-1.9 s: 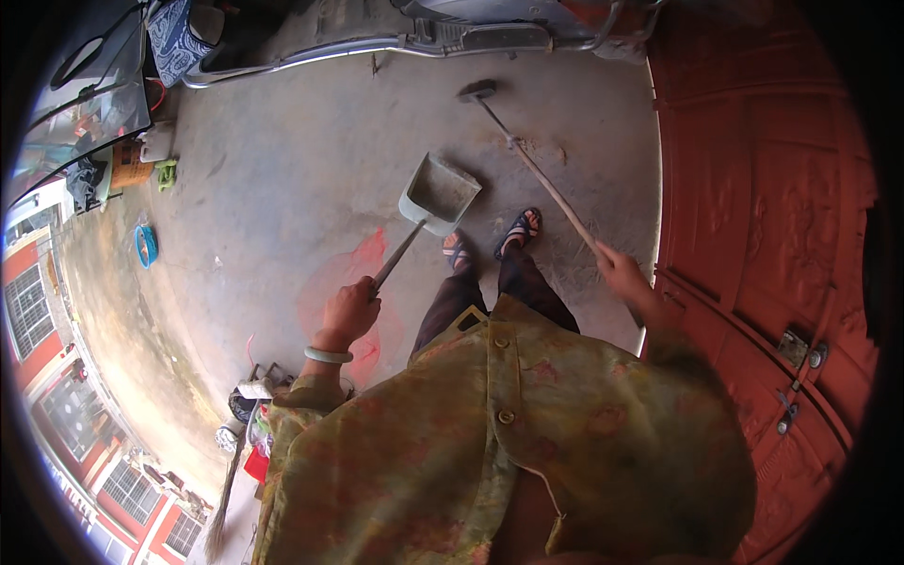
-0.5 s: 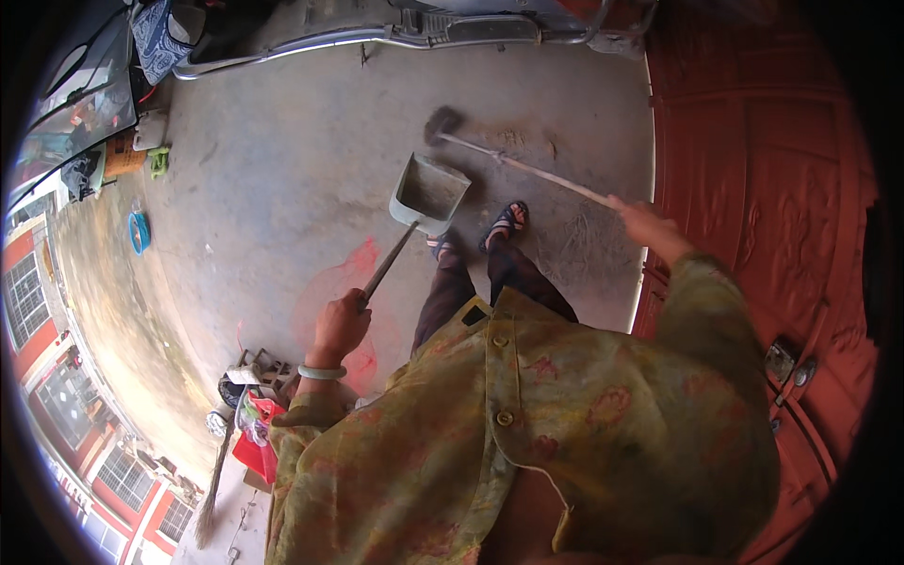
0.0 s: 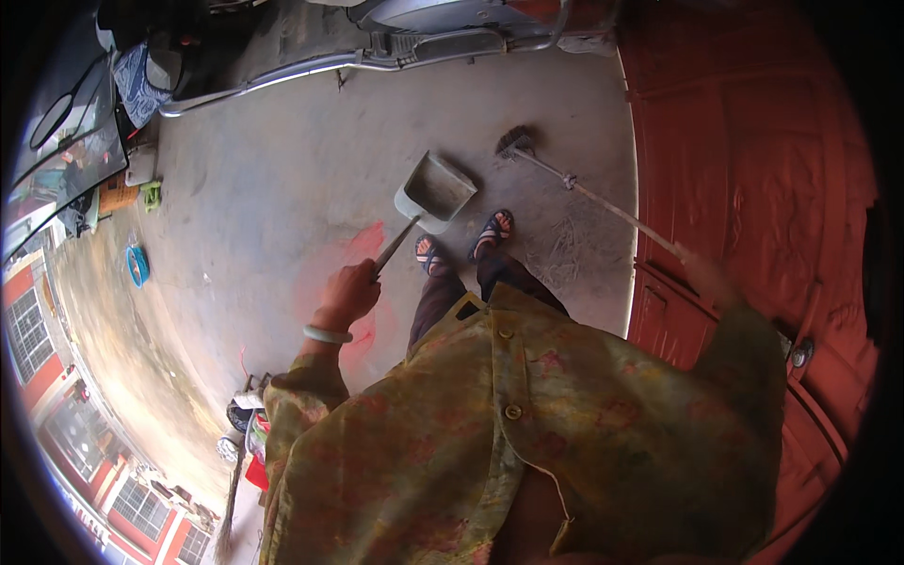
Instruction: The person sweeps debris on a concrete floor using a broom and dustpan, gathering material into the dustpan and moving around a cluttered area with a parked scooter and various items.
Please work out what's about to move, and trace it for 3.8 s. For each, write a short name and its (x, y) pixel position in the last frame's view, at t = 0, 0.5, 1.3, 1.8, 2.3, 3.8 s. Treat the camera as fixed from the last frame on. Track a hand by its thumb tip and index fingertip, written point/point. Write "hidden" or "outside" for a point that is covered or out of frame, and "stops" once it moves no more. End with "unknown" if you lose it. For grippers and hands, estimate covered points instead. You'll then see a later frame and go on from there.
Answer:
broom with wooden handle: (590, 195) (563, 202) (542, 233) (609, 183) (511, 252) (562, 222)
pale green long-handled dustpan: (435, 194) (469, 170) (476, 174) (491, 172) stops
translucent red plastic bag: (347, 268) (371, 202) (382, 187) (397, 178) (396, 177) (402, 243)
left hand: (374, 283)/(370, 276) (419, 205)/(418, 201) (437, 185)/(434, 185) (455, 188)/(450, 180) (459, 192)/(454, 181) (442, 198)/(438, 190)
right hand: (680, 258)/(671, 241) (631, 285)/(623, 267) (607, 326)/(603, 312) (616, 261)/(618, 250) (569, 353)/(566, 337) (593, 316)/(591, 306)

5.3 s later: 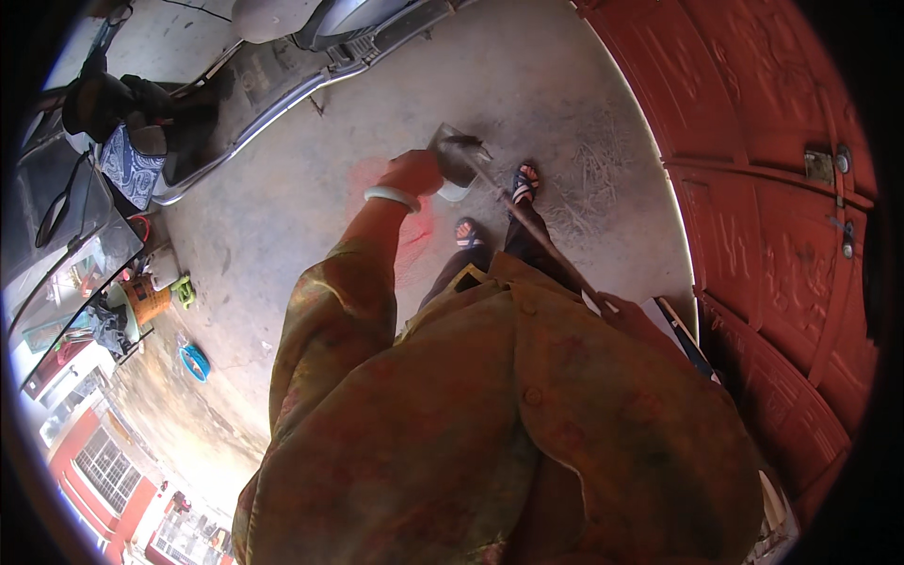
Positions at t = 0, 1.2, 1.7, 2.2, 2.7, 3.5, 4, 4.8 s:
broom with wooden handle: (525, 222) (505, 215) (527, 206) (545, 165) (540, 229) (537, 203) (560, 205) (558, 279)
pale green long-handled dustpan: (452, 164) (442, 187) (445, 186) (450, 192) (451, 193) (446, 251) (444, 270) (451, 284)
translucent red plastic bag: (410, 229) (394, 250) (380, 269) (394, 295) (395, 301) (424, 368) (402, 378) (416, 355)
left hand: (434, 177)/(427, 171) (413, 200)/(404, 194) (401, 233)/(390, 222) (408, 249)/(397, 242) (406, 254)/(396, 248) (407, 347)/(398, 340) (408, 341)/(399, 333) (421, 312)/(412, 306)
right hand: (603, 307)/(600, 290) (558, 284)/(555, 276) (580, 289)/(578, 271) (583, 227)/(581, 209) (621, 307)/(613, 289) (630, 240)/(609, 228) (619, 273)/(613, 252) (585, 343)/(585, 323)

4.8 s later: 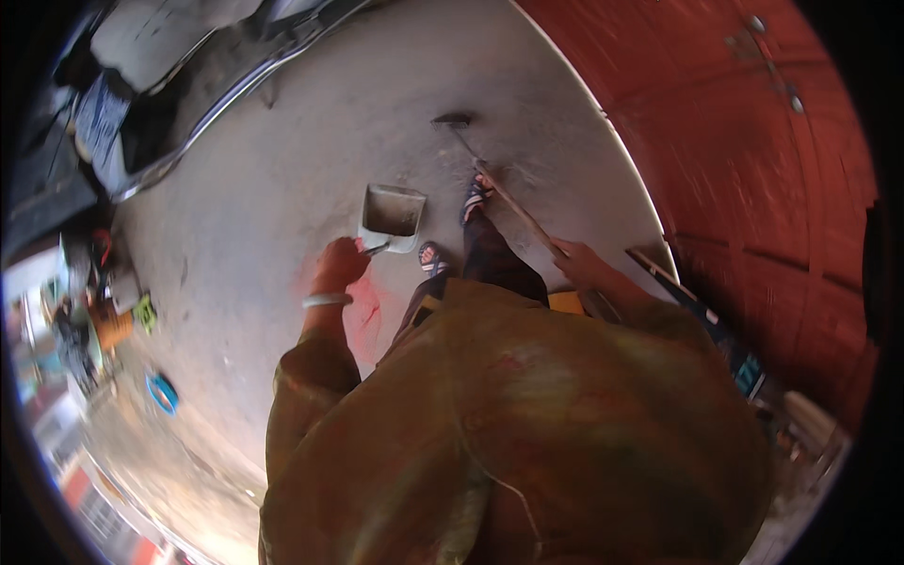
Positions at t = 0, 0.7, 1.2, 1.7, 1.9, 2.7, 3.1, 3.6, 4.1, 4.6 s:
broom with wooden handle: (506, 196) (543, 221) (624, 163) (610, 284) (615, 284) (613, 243) (646, 241) (691, 282) (678, 281) (686, 250)
pale green long-handled dustpan: (391, 220) (424, 211) (495, 179) (587, 152) (615, 147) (642, 139) (644, 144) (660, 156) (665, 171) (675, 168)
translucent red plastic bag: (363, 308) (363, 313) (428, 252) (512, 176) (544, 146) (589, 72) (605, 79) (642, 103) (653, 108) (663, 110)
left hand: (362, 254)/(353, 253) (365, 268)/(353, 265) (428, 226)/(410, 218) (528, 151)/(514, 140) (560, 129)/(551, 118) (605, 84)/(601, 78) (617, 85)/(612, 78) (641, 104)/(637, 96) (653, 110)/(648, 102) (661, 108)/(657, 103)
right hand: (554, 260)/(548, 242) (590, 300)/(583, 287) (632, 216)/(629, 204) (612, 368)/(610, 356) (608, 368)/(606, 360) (579, 280)/(577, 281) (604, 261)/(605, 264) (668, 280)/(668, 283) (669, 275)/(666, 273) (676, 263)/(668, 265)

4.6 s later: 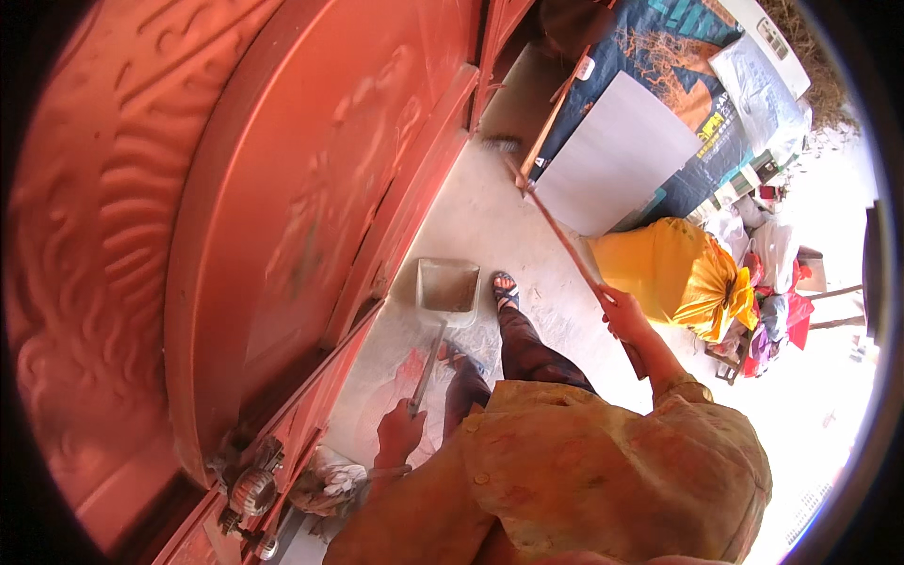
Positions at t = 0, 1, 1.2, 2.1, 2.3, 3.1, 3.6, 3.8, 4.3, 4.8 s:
broom with wooden handle: (554, 226) (556, 228) (548, 219) (565, 347) (568, 333) (597, 357) (591, 413) (583, 417) (618, 429) (616, 424)
pale green long-handled dustpan: (446, 294) (446, 291) (450, 292) (467, 336) (477, 345) (527, 357) (537, 361) (539, 363) (547, 359) (551, 356)
translucent red plastic bag: (407, 387) (410, 389) (409, 383) (404, 412) (408, 420) (444, 423) (459, 410) (468, 403) (479, 398) (488, 387)
left hand: (425, 413)/(411, 404) (431, 411)/(416, 401) (432, 411)/(416, 402) (411, 417)/(398, 403) (416, 420)/(401, 406) (451, 425)/(439, 409) (460, 419)/(451, 404) (462, 417)/(456, 401) (474, 398)/(468, 381) (492, 375)/(488, 358)
right hand: (601, 294)/(597, 283) (602, 304)/(598, 292) (581, 278)/(576, 273) (587, 436)/(587, 420) (593, 404)/(589, 390) (603, 429)/(602, 416) (584, 489)/(586, 478) (580, 500)/(581, 489) (592, 485)/(593, 476) (595, 468)/(594, 460)

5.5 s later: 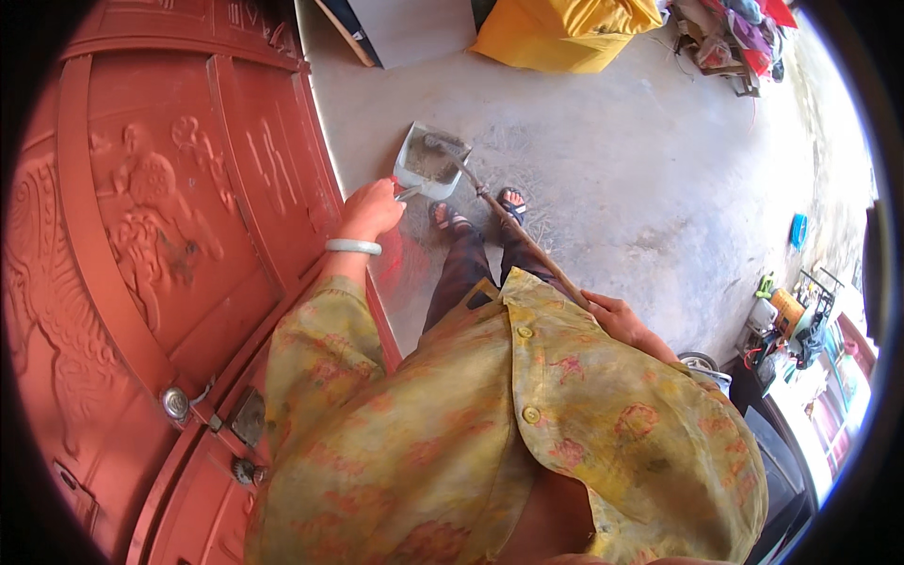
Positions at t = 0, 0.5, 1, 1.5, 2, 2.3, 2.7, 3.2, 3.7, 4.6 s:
broom with wooden handle: (508, 219) (531, 187) (543, 175) (547, 164) (544, 167) (536, 177) (530, 186) (508, 216) (509, 238) (639, 172)
right hand: (590, 306)/(583, 294) (606, 270)/(599, 257) (608, 245)/(598, 234) (612, 231)/(602, 221) (607, 234)/(599, 223) (598, 247)/(591, 233) (588, 260)/(583, 241) (586, 288)/(578, 271) (612, 325)/(600, 306) (698, 370)/(697, 330)

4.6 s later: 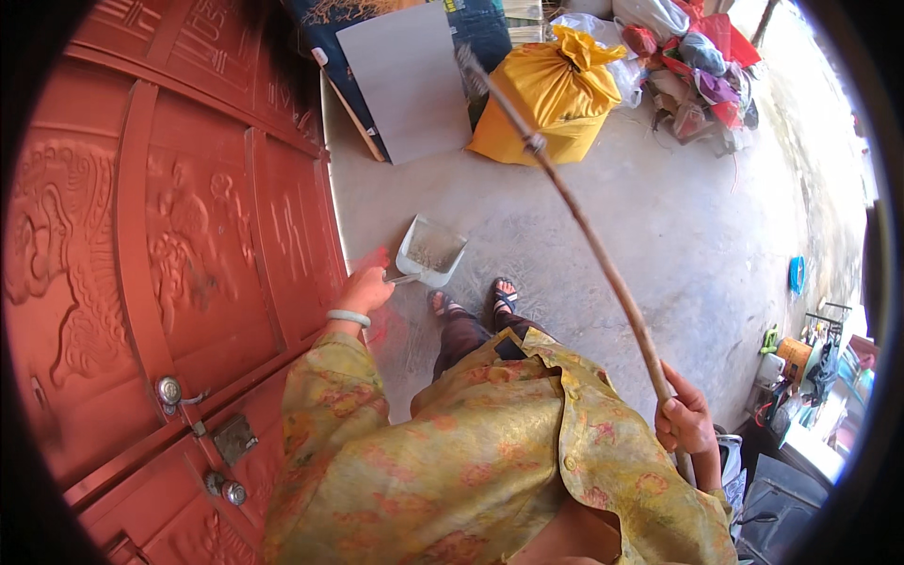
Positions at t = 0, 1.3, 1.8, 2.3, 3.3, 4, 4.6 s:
broom with wooden handle: (585, 229) (471, 236) (494, 286) (508, 272) (429, 264) (530, 286) (479, 342)
pale green long-handled dustpan: (431, 253) (416, 252) (416, 249) (425, 248) (418, 295) (400, 307) (407, 303)
translucent red plastic bag: (381, 314) (387, 345) (388, 336) (396, 330) (388, 396) (369, 383) (381, 367)
left hand: (391, 283)/(380, 278) (382, 288)/(382, 289) (385, 283)/(383, 284) (393, 282)/(391, 283) (385, 383)/(380, 377) (368, 355)/(369, 349) (381, 319)/(382, 315)
right hand: (666, 402)/(661, 365) (532, 282)/(520, 267) (588, 352)/(582, 336) (572, 345)/(568, 327) (497, 283)/(473, 270) (583, 358)/(583, 344) (551, 422)/(550, 407)

